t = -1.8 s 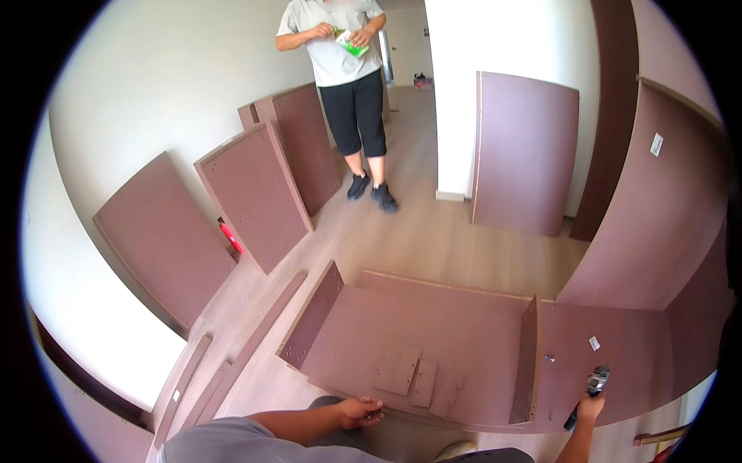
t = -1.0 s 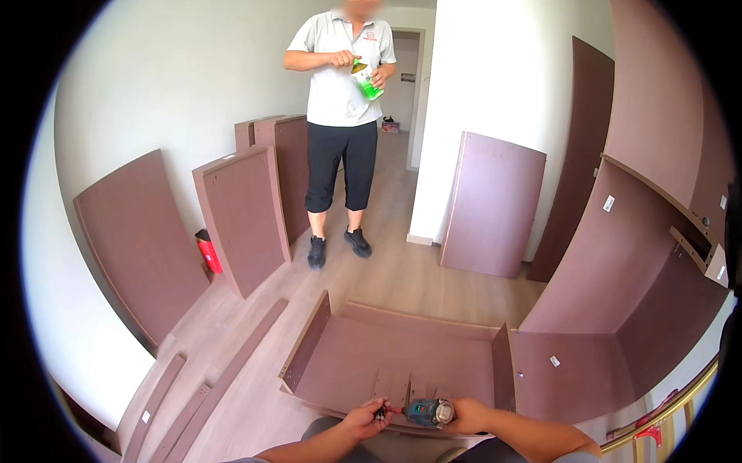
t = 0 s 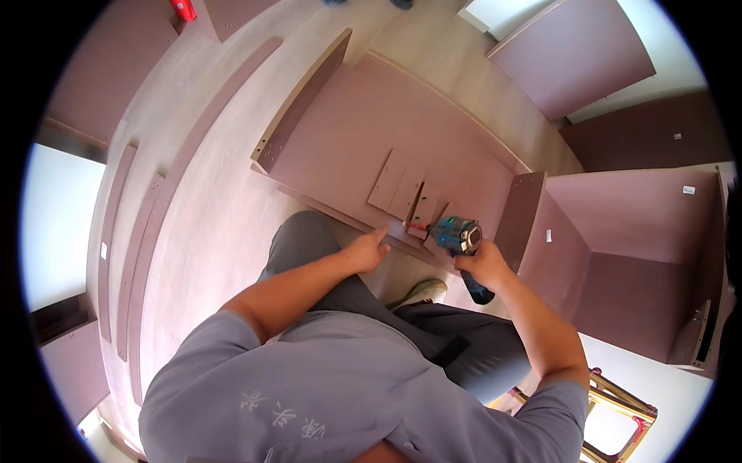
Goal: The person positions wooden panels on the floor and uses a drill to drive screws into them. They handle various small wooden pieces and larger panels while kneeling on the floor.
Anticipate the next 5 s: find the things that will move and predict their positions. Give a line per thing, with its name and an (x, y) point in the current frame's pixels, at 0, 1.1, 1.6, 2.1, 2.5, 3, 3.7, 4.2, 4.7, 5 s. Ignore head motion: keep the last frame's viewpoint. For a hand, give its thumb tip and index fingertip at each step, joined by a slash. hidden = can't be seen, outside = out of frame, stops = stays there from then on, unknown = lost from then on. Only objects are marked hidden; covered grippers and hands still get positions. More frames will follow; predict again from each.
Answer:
teal cordless drill: (457, 237) (442, 199) (454, 202) (442, 227) (440, 223) (432, 213) (423, 174) (403, 185) (409, 179) (403, 177)
left hand: (383, 246)/(388, 223) (371, 239)/(391, 215) (377, 230)/(388, 214) (377, 229)/(385, 210) (379, 233)/(390, 217) (372, 212)/(382, 196) (363, 229)/(373, 203) (362, 229)/(372, 203) (362, 224)/(373, 200) (362, 221)/(372, 199)
right hand: (456, 263)/(456, 258) (444, 221)/(446, 218) (460, 226)/(466, 220) (443, 254)/(440, 250) (439, 248)/(435, 243) (432, 236)/(431, 233) (425, 196)/(428, 196) (417, 203)/(423, 199) stops

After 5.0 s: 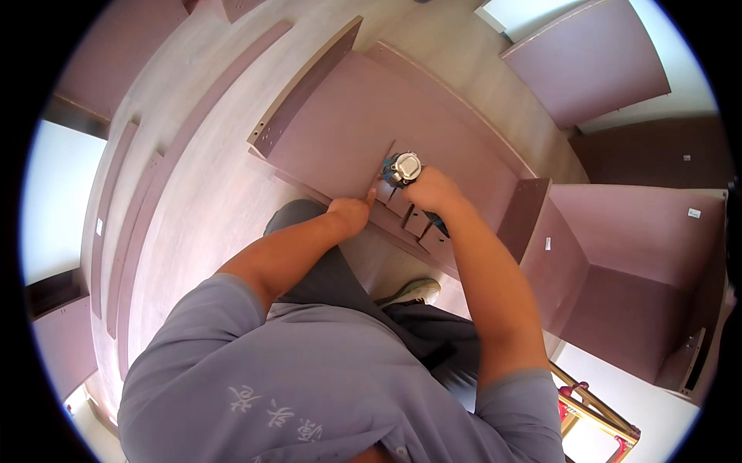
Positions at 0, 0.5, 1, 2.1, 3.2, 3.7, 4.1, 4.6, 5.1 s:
teal cordless drill: (402, 170) (446, 201) (433, 219) (430, 218) (442, 202) (420, 154) (413, 157) (452, 200) (448, 225)
handful of small dark screws: hidden (354, 204) (358, 212) hidden (365, 192) hidden hidden hidden (371, 199)
left hand: (357, 213)/(370, 190) (352, 214)/(366, 190) (360, 221)/(376, 197) (358, 221)/(373, 204) (368, 200)/(383, 181) (362, 215)/(376, 203) (365, 215)/(376, 201) (363, 192)/(369, 188) (367, 178)/(378, 179)
right hand: (410, 195)/(418, 190) (445, 230)/(445, 225) (431, 246)/(424, 235) (427, 247)/(426, 241) (437, 224)/(436, 221) (428, 177)/(432, 176) (427, 179)/(429, 177) (454, 231)/(457, 222) (443, 255)/(438, 244)

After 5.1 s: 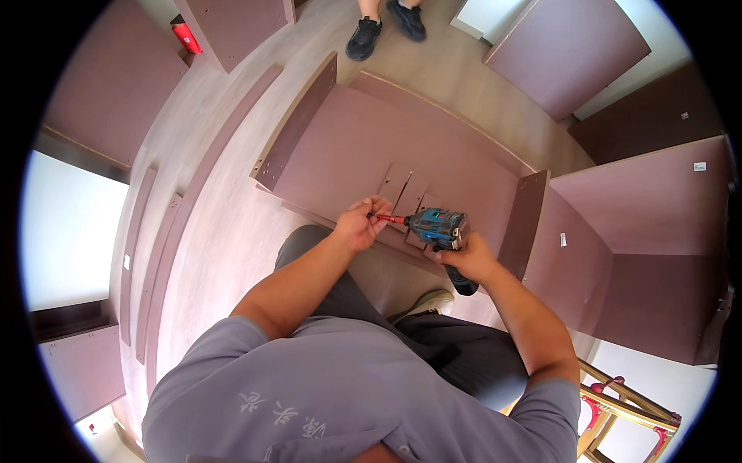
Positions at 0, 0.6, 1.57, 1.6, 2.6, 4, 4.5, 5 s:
teal cordless drill: (441, 229) (458, 212) (443, 188) (442, 188) (553, 280) (536, 279) stops
left hand: (365, 198)/(377, 198) (396, 237)/(391, 211) (375, 257)/(391, 227) (375, 257)/(392, 227) (363, 255)/(385, 222) (344, 253)/(352, 230) (312, 269)/(323, 257) (302, 266)/(316, 256)
right hand: (439, 258)/(434, 249) (452, 234)/(453, 233) (450, 211)/(454, 206) (449, 211)/(453, 206) (540, 289)/(549, 282) (458, 242)/(466, 226) (429, 255)/(444, 232) (426, 256)/(435, 236)

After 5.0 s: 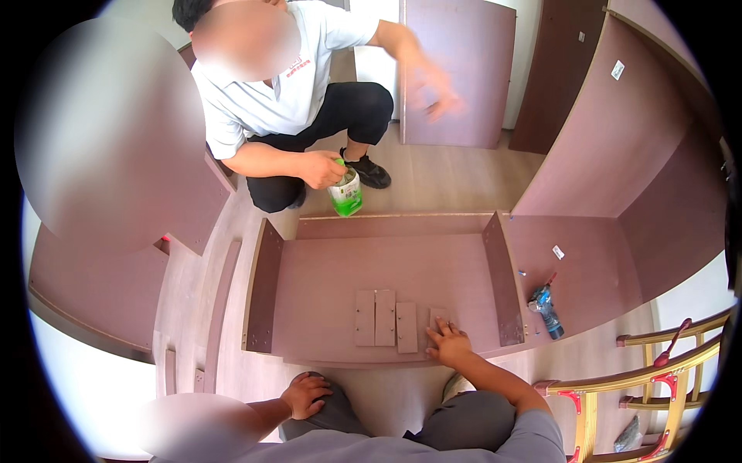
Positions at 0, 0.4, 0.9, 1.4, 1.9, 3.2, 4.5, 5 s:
small mauve wooden block: (439, 325) (459, 330) (470, 339) (655, 275) (670, 277) (460, 323) stops
left hand: (320, 405)/(329, 393) (322, 406)/(330, 392) (318, 401)/(327, 392) (323, 398)/(331, 390) (327, 390)/(330, 383) (324, 394)/(328, 387) (325, 396)/(330, 386) (317, 393)/(318, 385)
right hand: (428, 352)/(428, 330) (460, 354)/(462, 323) (467, 354)/(471, 336) (650, 282)/(662, 244) (665, 292)/(676, 257) (492, 347)/(506, 341) (516, 313)/(524, 309) (514, 313)/(522, 309)

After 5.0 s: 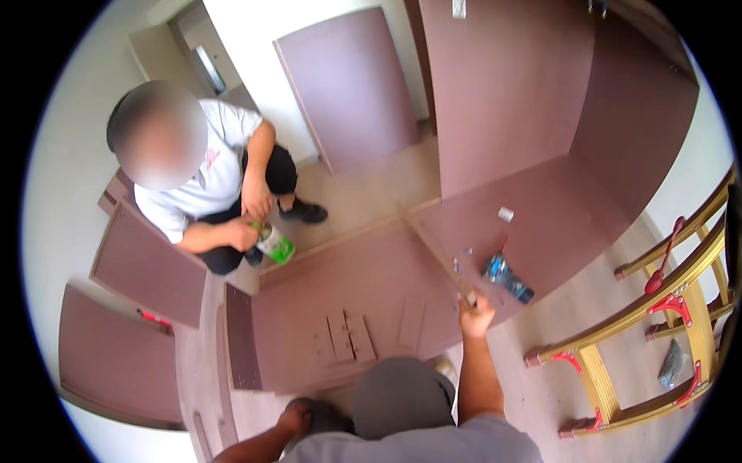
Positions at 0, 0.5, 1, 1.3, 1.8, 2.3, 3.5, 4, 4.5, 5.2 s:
long mauve panel with drilled holes: (437, 255) (459, 243) (540, 126) (540, 68) (538, 38) (527, 19) (522, 18) (523, 13) (525, 16) (506, 172)
left hand: (312, 416)/(313, 409) (313, 417)/(314, 411) (326, 406)/(328, 404) stops
right hand: (466, 295)/(473, 289) (485, 287)/(494, 282) (589, 163)/(597, 159) (594, 90)/(602, 87) (592, 54)/(599, 52) (587, 36)/(596, 36) (590, 32)/(602, 29) (594, 33)/(606, 29) (595, 37)/(606, 33) (564, 202)/(574, 190)

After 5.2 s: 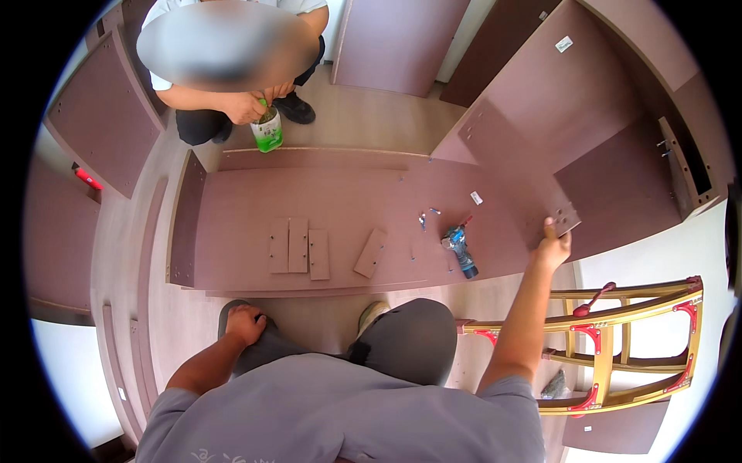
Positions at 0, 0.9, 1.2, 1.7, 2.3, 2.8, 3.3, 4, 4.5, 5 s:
small mauve wooden block: (371, 252) (371, 252) (371, 252) (371, 252) (371, 252) (373, 244) (383, 263) (414, 298) (420, 293) (421, 289)
long mauve panel with drilled holes: (517, 171) (442, 198) (426, 213) (420, 212) stops
right hand: (548, 218)/(556, 214) (462, 233)/(471, 230) (435, 260)/(445, 255) (428, 264)/(437, 260) (404, 307)/(404, 307) (362, 283)/(359, 261) (376, 291)/(381, 276) (414, 311)/(437, 294) (421, 300)/(441, 283) (418, 292)/(443, 275)

